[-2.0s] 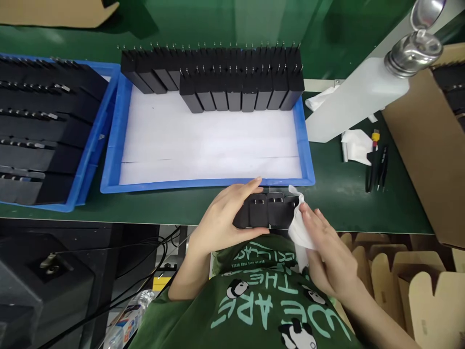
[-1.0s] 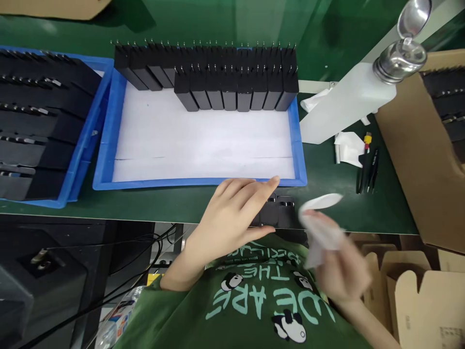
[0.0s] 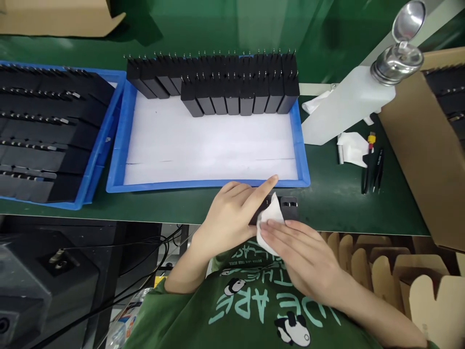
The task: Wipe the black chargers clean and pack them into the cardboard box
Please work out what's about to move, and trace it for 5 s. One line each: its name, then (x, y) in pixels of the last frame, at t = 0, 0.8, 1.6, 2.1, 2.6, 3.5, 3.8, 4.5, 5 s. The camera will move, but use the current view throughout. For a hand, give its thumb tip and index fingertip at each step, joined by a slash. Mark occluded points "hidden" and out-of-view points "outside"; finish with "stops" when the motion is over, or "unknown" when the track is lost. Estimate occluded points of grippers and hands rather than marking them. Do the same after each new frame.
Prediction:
white wiping cloth: (270, 223) (315, 186) (311, 217) (281, 210) (329, 222) (276, 215) (343, 203) (318, 189) (318, 189)
left hand: (262, 208)/(277, 179) (247, 233)/(240, 188) (270, 222)/(270, 196) (272, 221)/(270, 197) (268, 221)/(272, 197) (265, 219)/(269, 199) (267, 231)/(272, 196) (253, 227)/(255, 192) (268, 228)/(264, 189)
right hand: (293, 247)/(264, 235) (298, 232)/(301, 194) (310, 219)/(306, 218) (284, 236)/(269, 228) (330, 232)/(317, 231) (308, 253)/(283, 240) (325, 251)/(317, 222) (264, 223)/(269, 189) (308, 205)/(316, 185)

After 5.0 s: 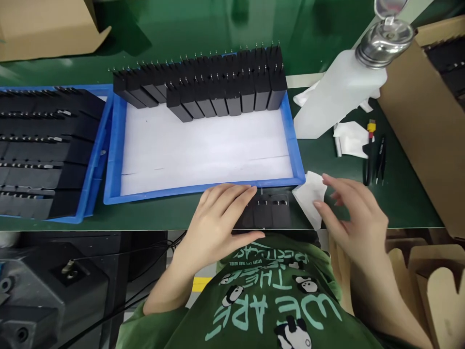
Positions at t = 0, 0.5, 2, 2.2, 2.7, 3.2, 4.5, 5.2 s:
white wiping cloth: (310, 197) (279, 212) hidden (268, 217) (295, 201) (323, 184) stops
bunch of black chargers: (254, 213) (252, 213) (249, 212) (253, 213) (253, 216) (244, 215) (411, 216) outside
single black charger: (281, 212) (281, 212) (281, 212) (281, 212) (281, 212) (281, 212) outside (456, 88)
left hand: (263, 231)/(255, 191) (263, 222)/(259, 198) (256, 216)/(259, 201) (257, 215)/(260, 204) (260, 221)/(260, 199) (248, 236)/(239, 193) (413, 224)/(433, 175) outside
right hand: (304, 204)/(311, 182) (284, 237)/(275, 227) unknown

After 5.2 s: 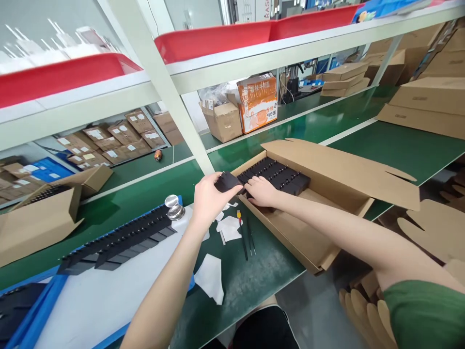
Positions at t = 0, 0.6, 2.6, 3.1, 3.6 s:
bunch of black chargers: (228, 182) (258, 187) (261, 198) hidden hidden
single black charger: (251, 193) (277, 207) (277, 207) hidden hidden
left hand: (239, 187)/(228, 180) (256, 182)/(248, 179) (256, 199)/(252, 194) (167, 325)/(177, 291) (115, 275)/(101, 255)
right hand: (249, 201)/(249, 192) (264, 179)/(262, 171) (282, 219)/(279, 221) unknown

